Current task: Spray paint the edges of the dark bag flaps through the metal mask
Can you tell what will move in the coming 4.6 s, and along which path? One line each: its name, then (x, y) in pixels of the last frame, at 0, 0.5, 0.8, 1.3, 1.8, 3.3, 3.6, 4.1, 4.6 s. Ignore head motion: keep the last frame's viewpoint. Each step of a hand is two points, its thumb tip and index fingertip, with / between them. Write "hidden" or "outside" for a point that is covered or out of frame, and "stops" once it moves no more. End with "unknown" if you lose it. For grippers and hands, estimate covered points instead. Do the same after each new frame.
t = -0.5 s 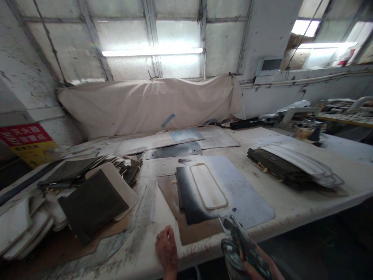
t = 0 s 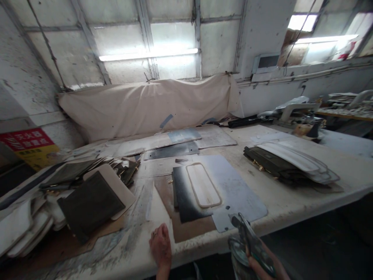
metal spray gun with teal handle: hidden (240, 249) (233, 254) (242, 253) (242, 247) (233, 254) (238, 254) (249, 247) (250, 231)

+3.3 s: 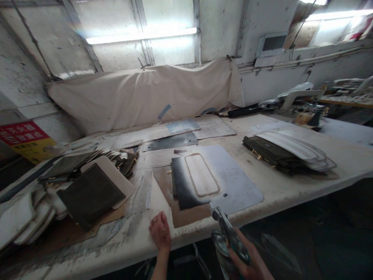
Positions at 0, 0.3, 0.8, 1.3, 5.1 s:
metal spray gun with teal handle: (228, 240) (233, 239) (244, 232) (245, 217) (201, 165)
right hand: (227, 246)/(223, 237) (233, 246)/(228, 236) (245, 240)/(241, 233) (245, 219)/(242, 215) (200, 159)/(201, 161)

